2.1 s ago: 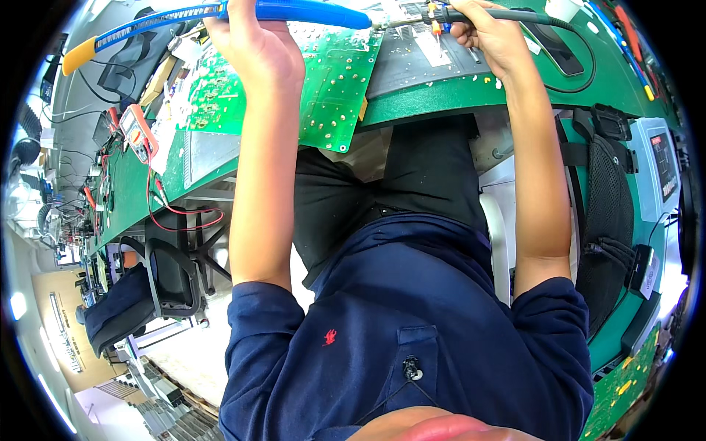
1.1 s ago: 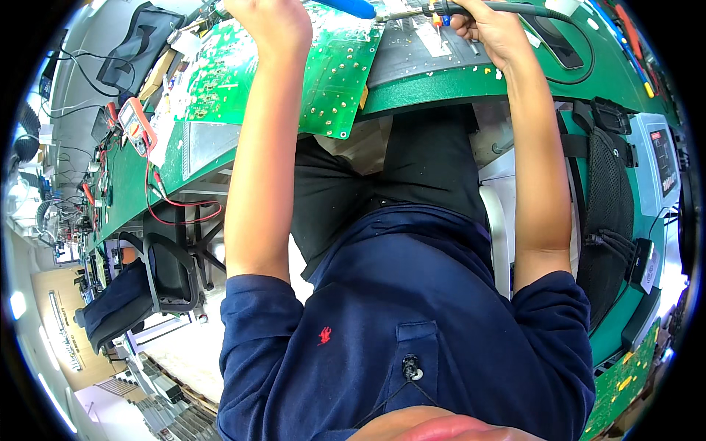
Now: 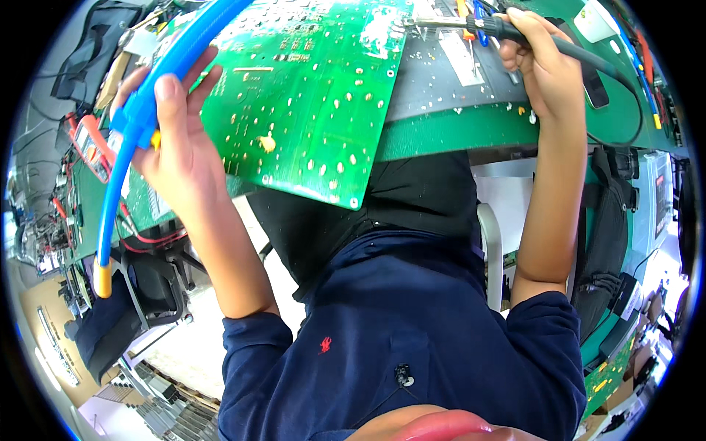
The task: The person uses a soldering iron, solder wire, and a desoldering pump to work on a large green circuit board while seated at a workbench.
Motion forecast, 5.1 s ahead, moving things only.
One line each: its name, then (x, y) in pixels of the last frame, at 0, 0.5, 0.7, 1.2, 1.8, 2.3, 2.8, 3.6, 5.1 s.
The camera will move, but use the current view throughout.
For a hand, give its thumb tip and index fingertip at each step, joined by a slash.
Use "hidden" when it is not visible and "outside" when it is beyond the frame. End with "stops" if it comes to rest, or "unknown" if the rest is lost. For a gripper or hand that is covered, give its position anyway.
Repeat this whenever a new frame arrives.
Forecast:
blue desoldering pump: (154, 94) (199, 89) (192, 85) (166, 80) (56, 160) (295, 100) (338, 124) (337, 116) (134, 140)
soldering iron: (496, 28) (544, 26) (552, 25) (553, 26) (594, 1) outside outside (441, 3) outside
left hand: (160, 78)/(144, 68) (165, 116)/(162, 80) (153, 130)/(152, 89) (143, 132)/(130, 105) (51, 133)/(60, 127) (302, 88)/(283, 57) (351, 107)/(344, 71) (397, 126)/(373, 128) (146, 66)/(139, 70)
right hand: (515, 12)/(497, 18) (585, 30)/(543, 14) (594, 33)/(550, 10) (605, 38)/(555, 11) unknown

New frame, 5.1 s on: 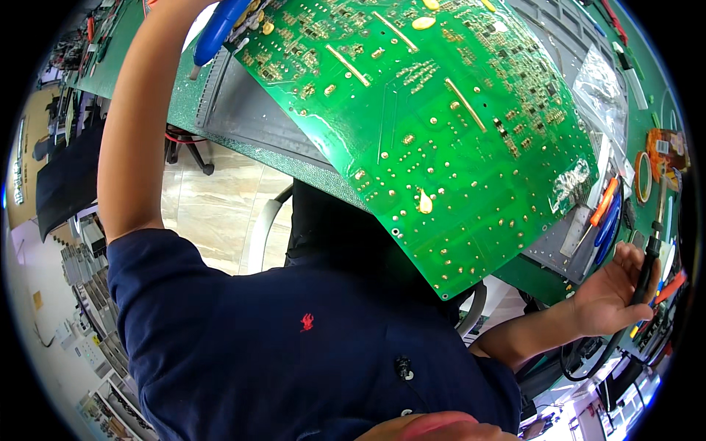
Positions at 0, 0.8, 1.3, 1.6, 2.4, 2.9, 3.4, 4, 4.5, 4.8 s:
blue desoldering pump: (224, 17) (203, 31) (235, 2) outside stops
soldering iron: (653, 248) (646, 260) (645, 256) (649, 249) (604, 273) (622, 258) (613, 266) (618, 277) (622, 275) (604, 280)
solder wire: hidden hidden hidden (596, 138) (589, 159) (590, 150) (586, 164) (590, 155) (587, 155) (587, 164)
left hand: outside (225, 10)/(212, 3) (535, 48)/(553, 41) (583, 126)/(588, 117) (585, 144)/(590, 146) (582, 135)/(593, 139) (577, 145)/(591, 149) (579, 135)/(593, 139) (575, 133)/(591, 137) (577, 145)/(589, 146)
right hand: (645, 326)/(656, 260) (633, 356)/(654, 268) (640, 348)/(654, 266) (649, 302)/(654, 256) (626, 316)/(622, 274) (644, 284)/(639, 251) (637, 303)/(631, 266) (616, 343)/(635, 281) (612, 306)/(633, 283) (598, 314)/(615, 299)

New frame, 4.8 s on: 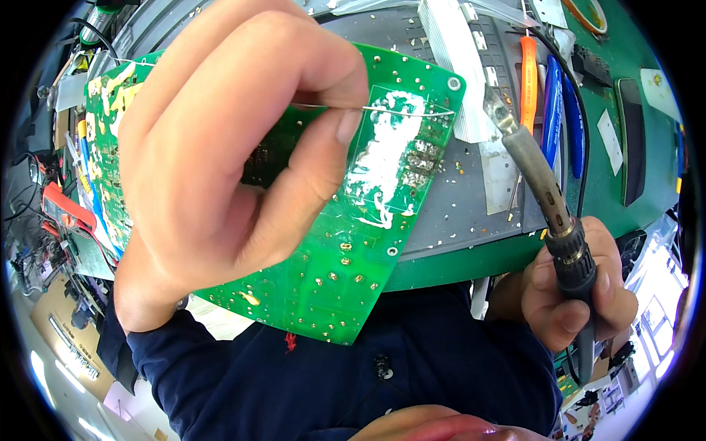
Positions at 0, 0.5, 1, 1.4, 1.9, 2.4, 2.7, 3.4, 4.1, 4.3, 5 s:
soldering iron: (569, 251) (541, 265) (525, 263) (521, 262) (521, 263) (518, 259) (519, 258) (521, 258) (524, 257) (523, 255) (528, 252)
solder wire: (370, 108) (367, 110) (368, 112) (364, 114) (373, 108) (370, 109) (371, 107) (379, 105) (387, 111) (385, 111) (346, 74)
left hand: (320, 104)/(333, 85) (330, 108)/(332, 88) (329, 110)/(336, 93) (343, 116)/(343, 91) (340, 119)/(341, 96) (335, 118)/(338, 99) (336, 117)/(339, 99) (336, 115)/(345, 100) (344, 111)/(356, 101) (341, 107)/(355, 102) (315, 100)/(332, 97)
right hand: (560, 325)/(600, 282) (535, 338)/(579, 291) (517, 320)/(561, 284) (507, 299)/(555, 290) (508, 302)/(553, 291) (507, 297)/(552, 289) (509, 297)/(557, 288) (509, 295)/(558, 286) (516, 290)/(561, 281) (516, 292)/(560, 280) (527, 291)/(565, 273)

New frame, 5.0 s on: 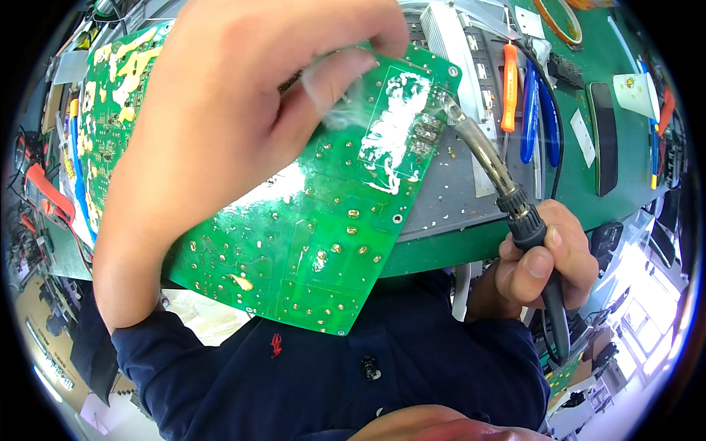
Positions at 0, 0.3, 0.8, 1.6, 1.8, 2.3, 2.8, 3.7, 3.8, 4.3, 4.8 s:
blue desoldering pump: (77, 169) (77, 169) (77, 169) (77, 169) (77, 169) (77, 169) (77, 169) (77, 169) (77, 169) (87, 205) (96, 157)
soldering iron: (523, 219) (522, 221) (523, 221) (527, 217) (524, 216) (527, 211) (521, 193) (516, 178) (517, 174) (528, 160) (523, 169)
large green circuit board: (265, 171) (256, 177) (246, 185) (256, 179) (257, 179) (258, 171) (266, 143) (221, 131) stops
left hand: (348, 75)/(369, 71) (332, 62)/(352, 56) (358, 48)/(379, 44) (349, 50)/(364, 38) (350, 51)/(365, 36) (317, 21)/(344, 6) (344, 45)/(377, 15) (185, 273)/(143, 198) (171, 274)/(131, 208) (60, 220)/(48, 206) (98, 138)/(87, 148)
right hand: (526, 254)/(557, 234) (532, 255)/(562, 231) (545, 256)/(561, 237) (543, 255)/(560, 237) (542, 254)/(560, 236) (543, 239)/(552, 231) (541, 216)/(542, 219) (537, 191)/(537, 198) (537, 186)/(537, 193) (543, 164)/(536, 171) (534, 167)/(532, 174)

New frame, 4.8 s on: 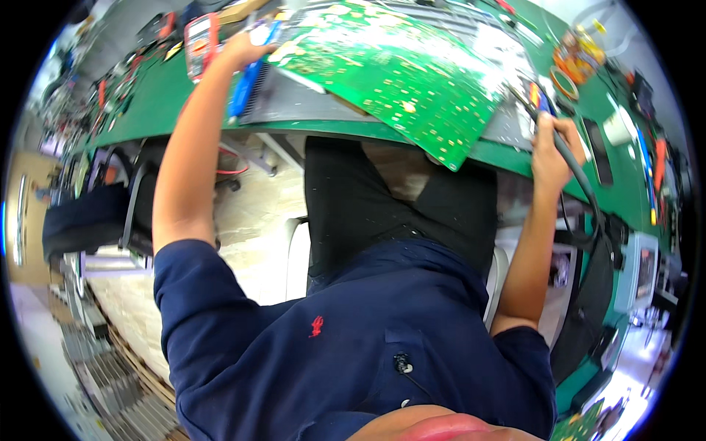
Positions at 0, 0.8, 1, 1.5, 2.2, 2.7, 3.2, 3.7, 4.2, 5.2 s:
blue desoldering pump: (256, 61) (355, 4) (491, 46) (494, 56) (488, 52) (488, 52) (491, 52) outside (368, 41) (347, 18)
soldering iron: (541, 118) (533, 115) (531, 111) (535, 115) (535, 115) (535, 115) (535, 115) (546, 115) (563, 126) (564, 124)
left hand: (276, 48)/(254, 51) outside outside outside outside outside outside (394, 11)/(399, 10) (339, 42)/(331, 26) (276, 50)/(304, 25)
right hand: (544, 113)/(546, 123) (542, 116)/(544, 127) (537, 110)/(540, 120) (540, 113)/(540, 123) (541, 114)/(540, 123) (541, 113)/(541, 123) (541, 113)/(540, 122) (557, 118)/(554, 124) (588, 138)/(572, 127) (588, 139)/(576, 125)

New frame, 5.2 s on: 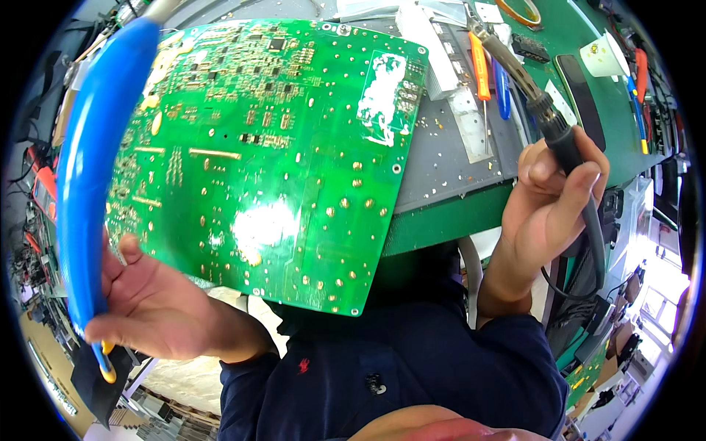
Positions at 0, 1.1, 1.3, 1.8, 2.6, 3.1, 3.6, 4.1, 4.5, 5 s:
blue desoldering pump: (84, 187) (303, 329) (286, 317) (265, 325) (208, 363) (211, 339) (194, 345) (197, 330) (219, 322) (235, 325)
soldering iron: (553, 127) (434, 427) (381, 422) (332, 438) outside outside outside outside (246, 434) outside
left hand: (93, 347)/(70, 268) (370, 336)/(349, 331) (365, 335)/(347, 324) (341, 343)/(333, 338) (221, 350)/(208, 370) (245, 341)/(217, 343) (213, 344)/(195, 349) (219, 338)/(207, 327) (257, 329)/(247, 316) (302, 338)/(295, 331)
right hand: (601, 178)/(575, 123) (545, 436)/(465, 410) outside/(438, 405) outside/(394, 414) outside outside outside outside/(323, 423) outside/(276, 401) outside/(357, 415)

